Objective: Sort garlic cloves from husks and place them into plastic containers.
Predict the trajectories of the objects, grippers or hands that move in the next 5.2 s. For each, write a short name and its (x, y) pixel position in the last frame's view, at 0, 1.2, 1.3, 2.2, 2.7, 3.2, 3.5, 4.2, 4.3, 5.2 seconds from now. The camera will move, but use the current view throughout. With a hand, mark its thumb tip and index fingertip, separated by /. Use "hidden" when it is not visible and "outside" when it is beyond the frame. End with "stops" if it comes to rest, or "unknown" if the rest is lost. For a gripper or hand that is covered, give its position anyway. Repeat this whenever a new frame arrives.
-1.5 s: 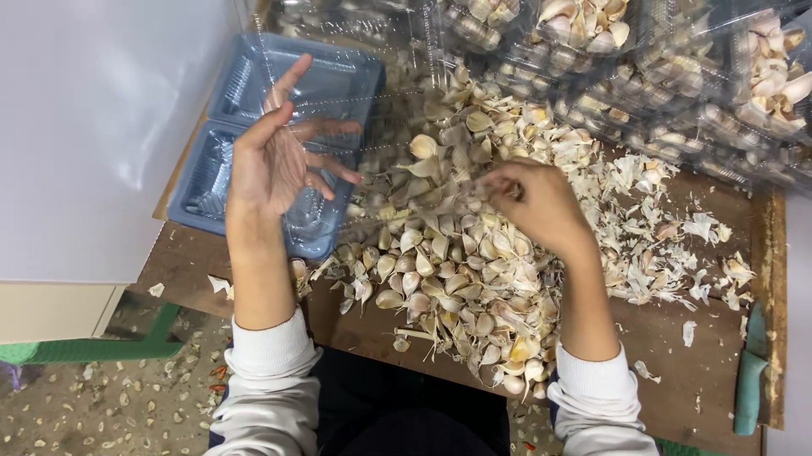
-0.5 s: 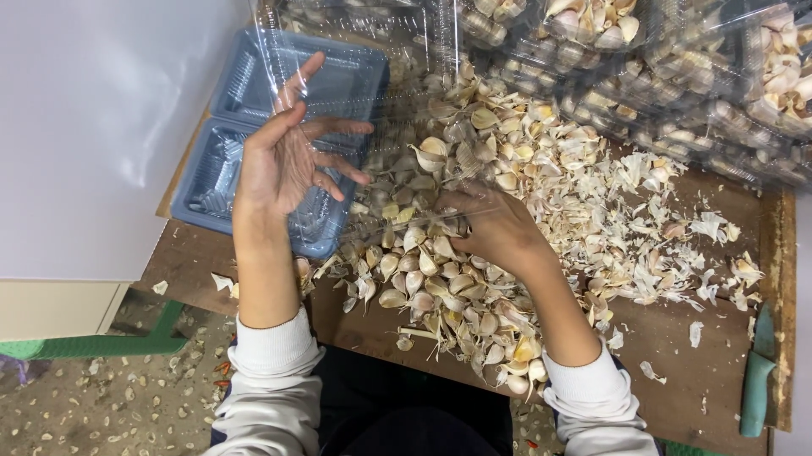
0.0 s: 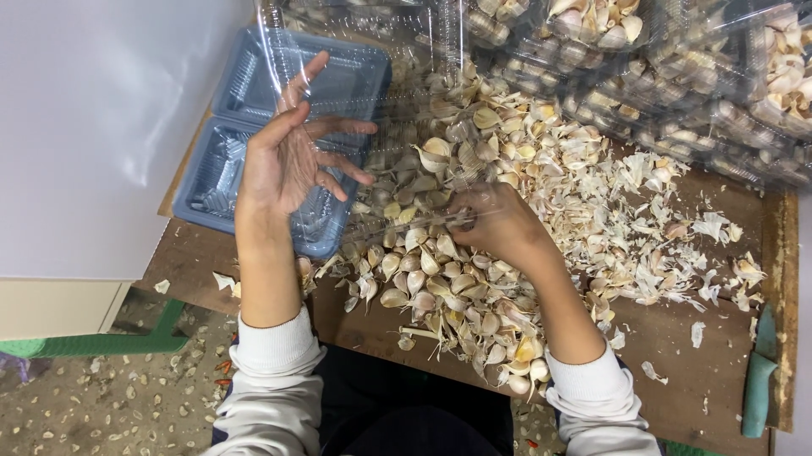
clear plastic clamshell container: (372, 105) (387, 119) (376, 112) (370, 106) (371, 105) (374, 106) (375, 101) (391, 119) (404, 127) (396, 120)
slender garlic clove: hidden (470, 196) (466, 190) (460, 181) (461, 178) (462, 180) (463, 178) (478, 200) (487, 211) hidden
pale garlic cloves: hidden hidden hidden hidden hidden hidden hidden (595, 189) (594, 197) (435, 203)
left hand: (311, 106)/(326, 58) (321, 109)/(344, 67) (313, 107)/(334, 64) (306, 102)/(323, 57) (306, 103)/(323, 57) (308, 104)/(324, 58) (300, 100)/(330, 64) (327, 116)/(345, 64) (337, 123)/(362, 76) (331, 111)/(350, 68)
right hand: (456, 234)/(445, 217) (475, 213)/(476, 186) (507, 184)/(503, 167) (437, 258)/(438, 230) (445, 247)/(459, 243) (447, 249)/(443, 231) (445, 248)/(445, 227) (573, 197)/(575, 181) (569, 211)/(573, 187) (527, 186)/(518, 171)

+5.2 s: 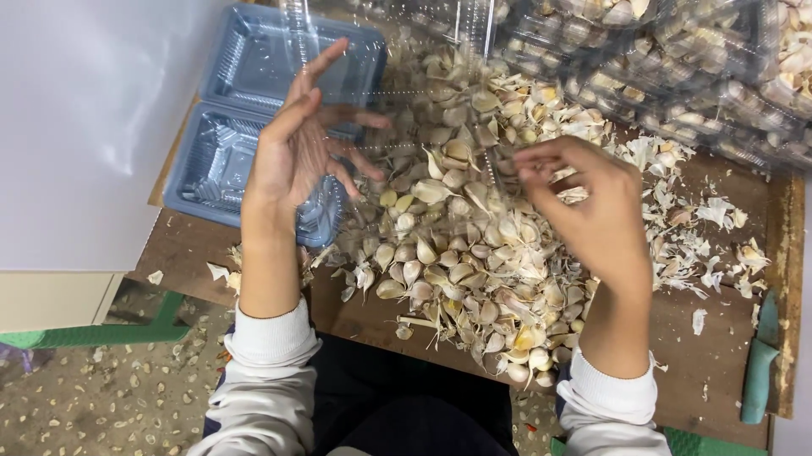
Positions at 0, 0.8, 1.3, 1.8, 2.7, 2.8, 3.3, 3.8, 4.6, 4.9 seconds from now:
clear plastic clamshell container: (391, 104) (358, 84) (362, 86) (364, 86) (431, 132) (434, 137) (402, 99) (369, 67) (374, 74) (376, 75)
pale garlic cloves: (433, 191) (413, 178) (415, 181) (419, 180) (448, 233) (452, 237) (438, 192) (428, 160) (431, 166) (433, 168)
tan garlic cloves: hidden hidden hidden hidden (467, 198) (458, 200) (442, 148) (427, 113) (429, 118) (431, 119)
left hand: (322, 94)/(342, 48) (277, 81)/(298, 29) (282, 79)/(304, 34) (285, 78)/(307, 31) (355, 118)/(386, 72) (360, 120)/(391, 77) (322, 93)/(343, 46) (299, 83)/(312, 25) (291, 79)/(308, 27) (292, 79)/(310, 28)
right hand: (528, 173)/(518, 156) (456, 198)/(444, 162) (422, 214)/(425, 213) (425, 211)/(439, 226) (462, 212)/(461, 177) (449, 218)/(444, 183) (575, 153)/(549, 146) (483, 186)/(490, 110) (462, 190)/(477, 206) (451, 191)/(466, 198)

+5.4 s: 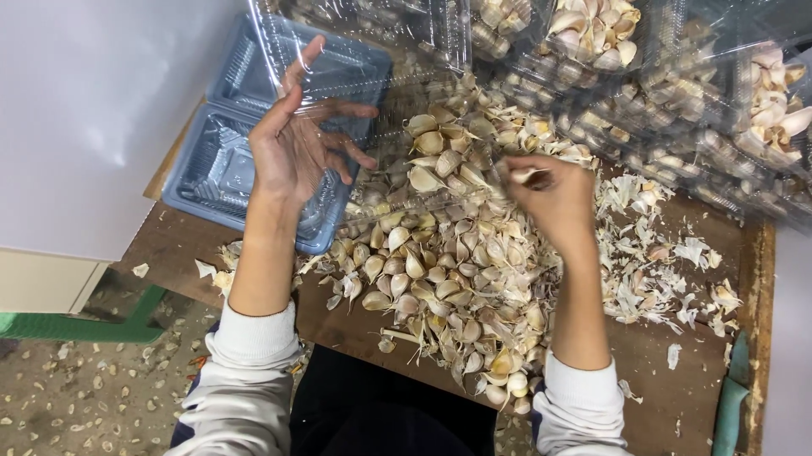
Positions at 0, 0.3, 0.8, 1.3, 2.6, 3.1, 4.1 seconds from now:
clear plastic clamshell container: (378, 92) (413, 118) (420, 125) (380, 97) (370, 95) (373, 95) (395, 117)
pale garlic cloves: (425, 179) (443, 215) hidden hidden hidden hidden hidden
tan garlic cloves: (425, 134) (450, 172) hidden hidden hidden hidden hidden
pointed cream garlic cloves: (525, 175) (595, 171) (452, 175) (427, 131) (415, 121) (418, 122) (436, 162)
left hand: (300, 84)/(320, 40) (348, 108)/(372, 70) (353, 112)/(382, 74) (305, 87)/(326, 45) (288, 88)/(309, 50) (290, 85)/(312, 53) (325, 99)/(358, 64)
right hand: (509, 180)/(509, 163) (565, 172)/(577, 146) (466, 199)/(470, 162) (534, 190)/(526, 187) (390, 247)/(390, 211) (401, 246)/(397, 227) (553, 170)/(559, 161)

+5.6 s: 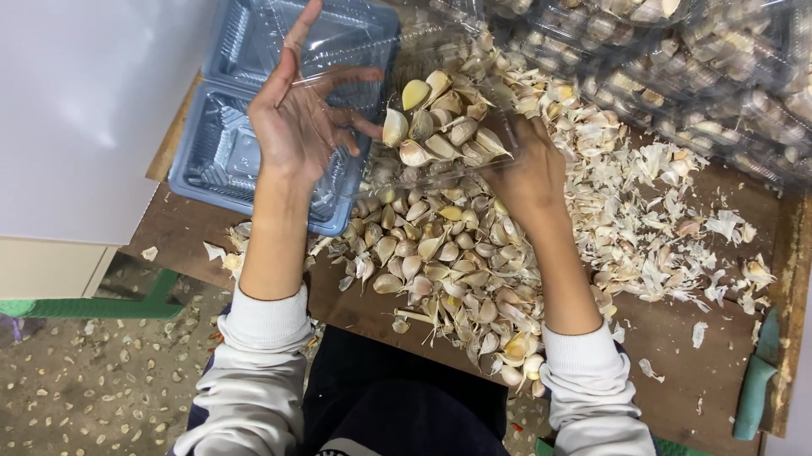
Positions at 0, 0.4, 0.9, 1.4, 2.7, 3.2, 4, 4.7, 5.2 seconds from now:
clear plastic clamshell container: (387, 53) (387, 54) (392, 51) (409, 73) (413, 92) (414, 89) (385, 49) (367, 45) (371, 40)
pointed cream garlic cloves: (436, 85) (438, 86) (444, 88) (471, 117) hidden hidden hidden hidden hidden
yellowish garlic cloves: (414, 96) (415, 96) (420, 98) (446, 124) (440, 142) (436, 142) (419, 99) (401, 90) (408, 91)
large cream garlic cloves: hidden hidden hidden (612, 125) (403, 194) (390, 191) (378, 160) (370, 149) (379, 150)
left hand: (287, 48)/(316, 5) (287, 47)/(319, 5) (295, 48)/(325, 4) (323, 55)/(361, 12) (342, 67)/(377, 30) (337, 100)/(401, 57) (307, 82)/(353, 11) (287, 76)/(339, 10) (298, 77)/(349, 9)
right hand: (476, 169)/(504, 121) (480, 174)/(506, 119) (491, 175)/(504, 126) (586, 135)/(603, 107) (510, 163)/(509, 131) (518, 157)/(518, 128) (554, 119)/(536, 99) (518, 155)/(486, 90) (521, 127)/(517, 95)

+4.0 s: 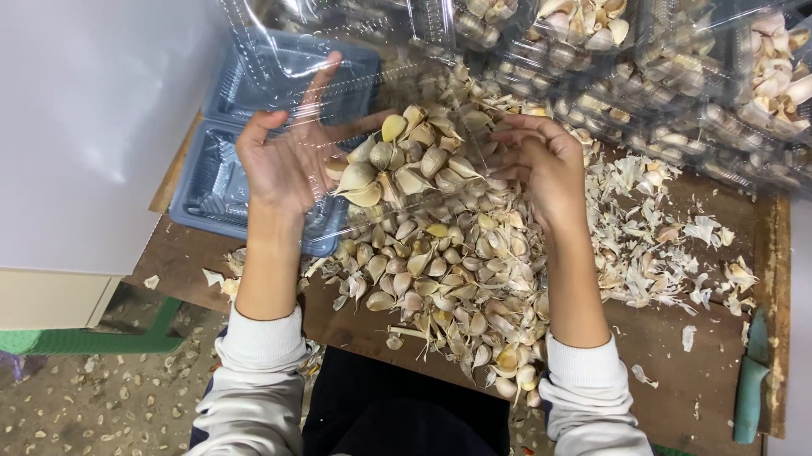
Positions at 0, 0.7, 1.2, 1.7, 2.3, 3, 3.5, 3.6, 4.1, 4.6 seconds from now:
clear plastic clamshell container: (362, 86) (344, 84) (347, 79) (412, 124) (434, 131) (397, 119) stops
yellowish garlic cloves: (393, 128) (377, 121) (383, 121) (438, 169) hidden hidden hidden hidden hidden hidden
large cream garlic cloves: (359, 184) (352, 174) (360, 175) (406, 219) (414, 234) (404, 220) stops
pale yellow garlic clove: hidden hidden hidden (562, 132) (428, 193) (396, 174) (366, 190) stops
left hand: (291, 118)/(331, 56) (273, 114)/(319, 55) (283, 114)/(328, 54) (350, 144)/(393, 96) (364, 164)/(411, 126) (326, 155)/(375, 108) (338, 148)/(375, 97) (339, 147)/(379, 97) (340, 149)/(379, 99) (344, 148)/(382, 107)
right hand: (521, 139)/(503, 123) (494, 174)/(460, 116) (494, 148)/(488, 119) (550, 164)/(558, 114) (440, 202)/(416, 182) (550, 169)/(534, 159) (514, 183)/(497, 153) (523, 183)/(495, 154) (521, 162)/(496, 175) (551, 160)/(548, 139)

